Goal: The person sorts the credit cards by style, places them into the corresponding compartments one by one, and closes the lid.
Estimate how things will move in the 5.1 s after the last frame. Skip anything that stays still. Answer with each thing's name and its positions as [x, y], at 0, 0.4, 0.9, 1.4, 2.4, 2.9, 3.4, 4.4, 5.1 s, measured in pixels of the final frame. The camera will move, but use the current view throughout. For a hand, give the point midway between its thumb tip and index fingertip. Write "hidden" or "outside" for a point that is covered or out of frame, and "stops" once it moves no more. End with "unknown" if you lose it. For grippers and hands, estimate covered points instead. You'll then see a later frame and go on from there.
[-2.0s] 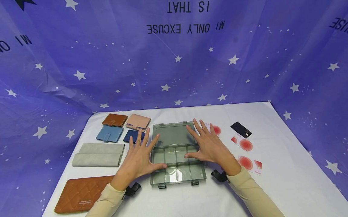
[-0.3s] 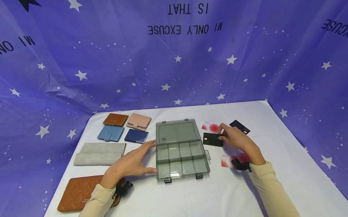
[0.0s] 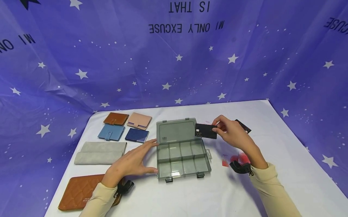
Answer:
black credit card: [206, 131] [180, 144] [169, 153] stops
black credit card: [243, 125] [243, 125] [243, 125] [243, 125] [240, 127] [240, 127] [240, 128] [239, 128] [216, 122]
right hand: [212, 129] [186, 140] [175, 150] [175, 150] [242, 125] [246, 131] [244, 130] [243, 131] [221, 121]

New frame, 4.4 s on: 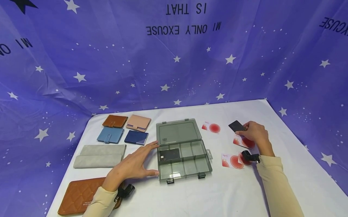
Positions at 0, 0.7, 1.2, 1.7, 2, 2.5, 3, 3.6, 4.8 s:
black credit card: [238, 128] [215, 122] [178, 151] [174, 153] [170, 155] stops
white card with red circle: [211, 127] [211, 127] [211, 127] [211, 127] [211, 127] [211, 127] [211, 128] [211, 125] [170, 168]
right hand: [242, 131] [220, 121] [180, 148] [176, 152] [173, 154] [197, 133] [217, 129] [216, 124] [177, 166]

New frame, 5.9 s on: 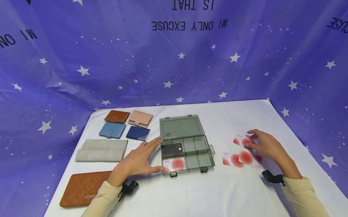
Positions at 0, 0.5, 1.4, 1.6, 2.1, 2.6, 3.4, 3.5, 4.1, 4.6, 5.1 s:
white card with red circle: [244, 142] [245, 142] [209, 135] [194, 145] [177, 164] [173, 165] stops
right hand: [246, 141] [251, 145] [216, 135] [200, 143] [182, 160] [178, 162] [181, 165] [184, 163] [223, 147] [249, 157] [258, 164]

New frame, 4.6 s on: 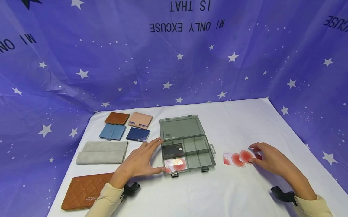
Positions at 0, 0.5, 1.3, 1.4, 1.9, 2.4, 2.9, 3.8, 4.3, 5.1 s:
white card with red circle: [249, 157] [252, 158] [239, 150] [233, 148] [198, 155] [181, 164] [177, 164] stops
right hand: [249, 156] [258, 163] [248, 150] [242, 148] [203, 152] [187, 161] [184, 161] [198, 155] [232, 158] [238, 161]

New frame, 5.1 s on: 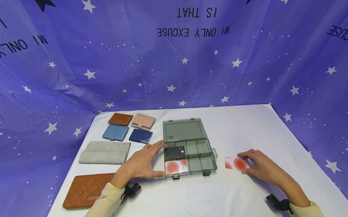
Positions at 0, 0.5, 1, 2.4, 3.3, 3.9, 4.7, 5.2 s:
white card with red circle: [237, 163] [241, 161] [217, 148] [175, 167] [179, 162] stops
left hand: [166, 159] [166, 159] [166, 159] [165, 159] [162, 126] [160, 122] [174, 148] [175, 163]
right hand: [240, 165] [245, 162] [223, 149] [180, 166] [203, 124] [207, 120] [208, 148] [205, 162]

